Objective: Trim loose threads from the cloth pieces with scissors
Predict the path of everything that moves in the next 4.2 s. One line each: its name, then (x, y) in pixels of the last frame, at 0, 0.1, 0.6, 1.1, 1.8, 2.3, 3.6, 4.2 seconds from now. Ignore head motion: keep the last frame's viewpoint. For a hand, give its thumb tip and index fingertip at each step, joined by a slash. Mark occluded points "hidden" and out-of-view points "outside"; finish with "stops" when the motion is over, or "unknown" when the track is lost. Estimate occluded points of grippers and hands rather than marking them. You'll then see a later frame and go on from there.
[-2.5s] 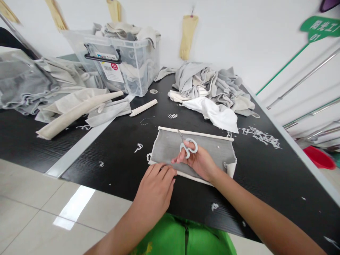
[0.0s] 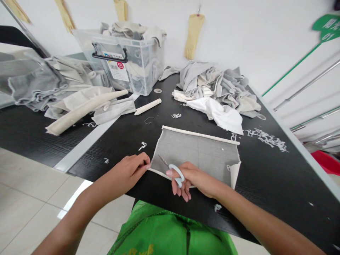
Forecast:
scissors with pale blue handles: (172, 169) (172, 169) (172, 167) (172, 169) (170, 175) (170, 169) (166, 171) (183, 157)
left hand: (148, 165)/(149, 168) (147, 169)/(147, 173) (148, 156)/(148, 160) (158, 161)/(155, 164) (152, 157)/(152, 161) (152, 161)/(151, 166) (154, 157)/(150, 168) (155, 152)/(154, 163)
right hand: (168, 169)/(173, 194) (168, 168)/(174, 194) (168, 170)/(174, 193) (169, 171)/(174, 194) (166, 180)/(173, 200) (165, 176)/(165, 189) (169, 177)/(179, 184) (174, 165)/(183, 179)

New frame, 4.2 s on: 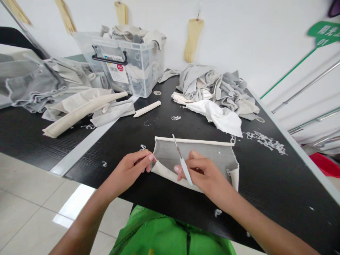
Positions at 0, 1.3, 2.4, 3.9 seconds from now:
scissors with pale blue handles: (182, 161) (161, 185) (158, 186) (188, 153)
left hand: (154, 156)/(153, 167) (148, 170)/(143, 182) (149, 172)/(142, 187) (139, 171)/(139, 177)
right hand: (174, 169)/(182, 184) (163, 171)/(159, 216) (154, 181)/(157, 215) (179, 162)/(187, 175)

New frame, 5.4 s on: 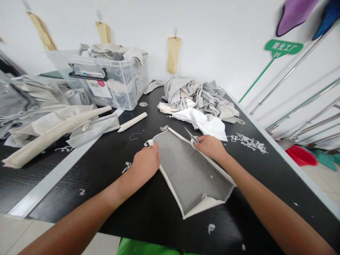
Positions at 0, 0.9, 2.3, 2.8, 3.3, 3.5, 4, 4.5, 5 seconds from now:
scissors with pale blue handles: (193, 137) (202, 134) (182, 130) (173, 128) (166, 126) (166, 126) (166, 126) (166, 126) (163, 127)
grey cloth piece with curled cream edges: (187, 171) (173, 180) (170, 171) stops
left hand: (157, 153)/(157, 152) (167, 138)/(168, 130) (159, 122)/(159, 120) (155, 121)/(153, 118) (157, 117)/(155, 117) (156, 117)/(153, 116) (157, 117)/(153, 115) (157, 117)/(153, 116) (157, 117)/(150, 117)
right hand: (194, 143)/(199, 149) (197, 139)/(202, 147) (178, 133)/(178, 138) (172, 133)/(178, 139) (165, 130)/(174, 134) (164, 130)/(175, 133) (165, 129)/(175, 134) (164, 129)/(174, 134) (161, 130)/(170, 133)

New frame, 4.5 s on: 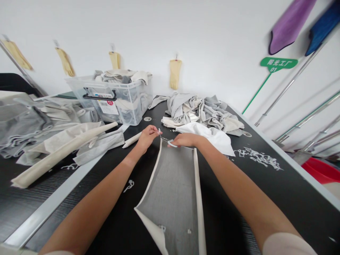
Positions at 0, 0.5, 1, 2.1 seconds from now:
right hand: (168, 145)/(178, 149) (165, 146)/(174, 148) (163, 145)/(174, 147) (162, 144)/(171, 144)

